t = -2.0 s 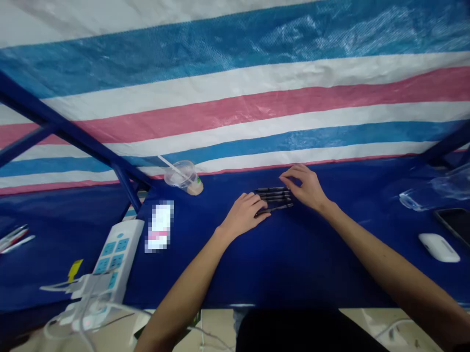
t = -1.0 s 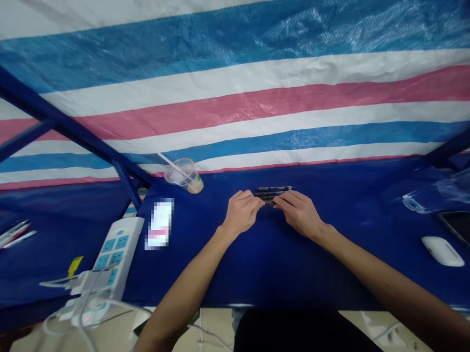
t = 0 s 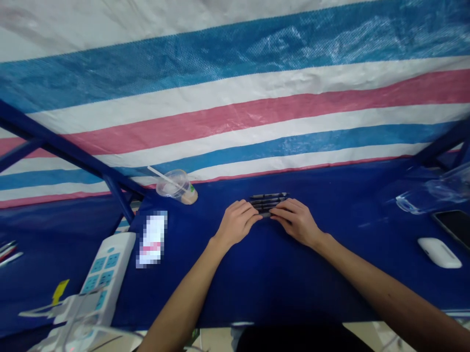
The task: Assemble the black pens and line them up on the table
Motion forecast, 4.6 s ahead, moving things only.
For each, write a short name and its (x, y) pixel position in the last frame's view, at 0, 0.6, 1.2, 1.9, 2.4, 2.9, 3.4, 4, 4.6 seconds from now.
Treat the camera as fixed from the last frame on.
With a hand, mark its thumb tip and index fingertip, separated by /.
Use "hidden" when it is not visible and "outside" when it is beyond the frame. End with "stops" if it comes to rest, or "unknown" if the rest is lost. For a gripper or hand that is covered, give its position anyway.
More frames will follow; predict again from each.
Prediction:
left hand: (263, 217)/(259, 215) (266, 220)/(264, 210) (267, 222)/(268, 210) (268, 221)/(267, 216) (268, 222)/(267, 214) (263, 217)/(262, 218) (251, 206)/(251, 203) (267, 220)/(266, 219) (265, 217)/(264, 213)
right hand: (274, 216)/(269, 213) (273, 217)/(268, 215) (274, 218)/(268, 215) (273, 219)/(267, 216) (273, 219)/(267, 216) (273, 217)/(267, 215) (280, 208)/(274, 207) (272, 219)/(270, 219) (274, 215)/(273, 216)

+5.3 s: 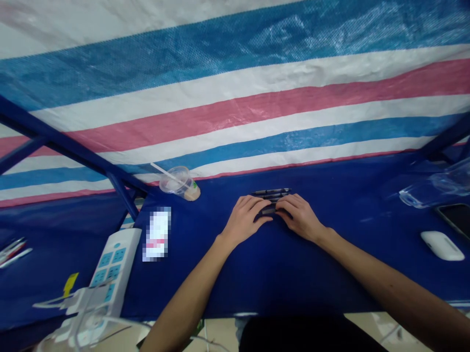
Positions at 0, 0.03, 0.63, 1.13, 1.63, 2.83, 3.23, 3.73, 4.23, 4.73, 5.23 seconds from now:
left hand: (271, 216)/(270, 206) (272, 217)/(270, 204) (267, 212)/(267, 208) (265, 211)/(266, 207) (268, 213)/(267, 210) (260, 207)/(260, 205) (262, 209)/(261, 206) (265, 217)/(263, 205) (264, 210)/(263, 194) (264, 210)/(262, 197) (262, 207)/(253, 182)
right hand: (277, 210)/(275, 211) (278, 209)/(275, 211) (276, 210)/(275, 210) (276, 210)/(275, 210) (276, 211)/(277, 210) (297, 191)/(291, 206) (281, 205)/(280, 204) (276, 208)/(275, 200) (291, 191)/(286, 190) (291, 191)/(288, 193) (296, 187)/(295, 185)

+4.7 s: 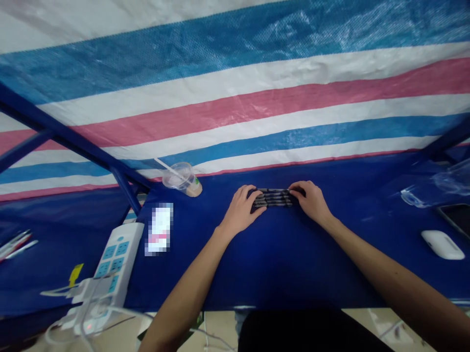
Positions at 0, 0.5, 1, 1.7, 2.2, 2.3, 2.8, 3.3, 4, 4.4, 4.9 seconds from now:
black pen: (275, 190) (276, 182) (270, 201) (271, 199) (271, 201) stops
left hand: (265, 207)/(263, 194) (263, 203)/(254, 179) (263, 205)/(264, 201) (264, 207)/(263, 199) (261, 203)/(262, 203) (261, 203)/(262, 206) (265, 207)/(264, 204) (263, 206)/(264, 205) (264, 207)/(267, 204) stops
right hand: (292, 189)/(289, 191) (297, 184)/(296, 183) (280, 206)/(278, 202) (287, 202)/(274, 198) (279, 205)/(274, 200) (280, 206)/(274, 202) stops

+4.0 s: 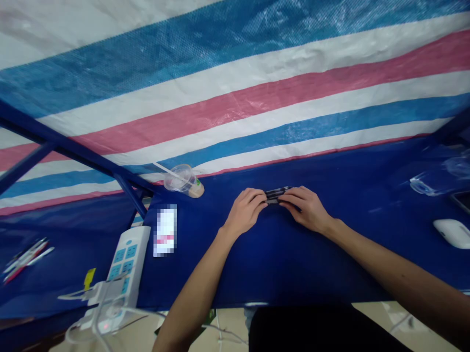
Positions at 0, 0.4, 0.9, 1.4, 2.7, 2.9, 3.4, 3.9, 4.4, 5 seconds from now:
left hand: (266, 204)/(268, 201) (267, 205)/(269, 203) (269, 207)/(269, 201) (270, 208)/(270, 202) (263, 201)/(263, 198) (260, 198)/(259, 195) (274, 209)/(272, 206) (276, 211)/(272, 200) (273, 208)/(270, 199) (270, 205)/(270, 202)
right hand: (282, 203)/(278, 200) (282, 205)/(277, 202) (283, 203)/(278, 200) (282, 205)/(276, 203) (289, 193)/(282, 192) (291, 191)/(284, 189) (280, 206)/(276, 204) (280, 206)/(277, 205) (281, 204)/(280, 203) (282, 203)/(281, 202)

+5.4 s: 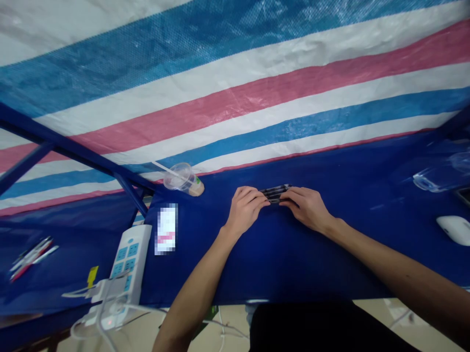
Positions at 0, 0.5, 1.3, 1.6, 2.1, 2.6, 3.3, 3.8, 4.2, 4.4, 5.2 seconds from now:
left hand: (270, 202)/(269, 202) (260, 196)/(260, 196) (262, 198)/(263, 197) (266, 203)/(263, 201) (264, 209)/(261, 207) (267, 208)/(268, 200) (269, 207)/(272, 195) (256, 192)/(259, 189) (262, 197)/(262, 195) (264, 200)/(265, 197) (267, 202)/(266, 196)
right hand: (281, 201)/(280, 202) (303, 174)/(281, 191) (301, 177)/(290, 193) (288, 195)/(285, 193) (282, 204)/(284, 203) (295, 182)/(288, 181) (292, 183)/(291, 185) (299, 179)/(298, 181) (296, 185)/(295, 188) (281, 202)/(278, 195) (289, 199)/(276, 197)

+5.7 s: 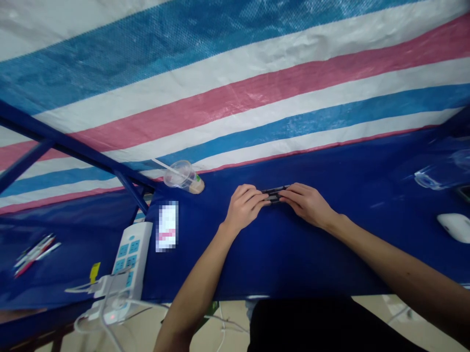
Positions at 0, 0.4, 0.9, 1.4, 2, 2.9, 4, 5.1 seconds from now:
left hand: (268, 202)/(268, 198) (272, 206)/(270, 196) (272, 205)/(268, 200) (272, 203)/(268, 196) (257, 191)/(258, 192) (268, 198)/(265, 198) (268, 198)/(265, 200) (272, 204)/(269, 196)
right hand: (282, 200)/(276, 197) (283, 201)/(276, 198) (282, 202)/(278, 200) (283, 201)/(279, 198) (289, 191)/(282, 190) (284, 196)/(280, 195) (283, 199)/(281, 198) (285, 196)/(284, 197)

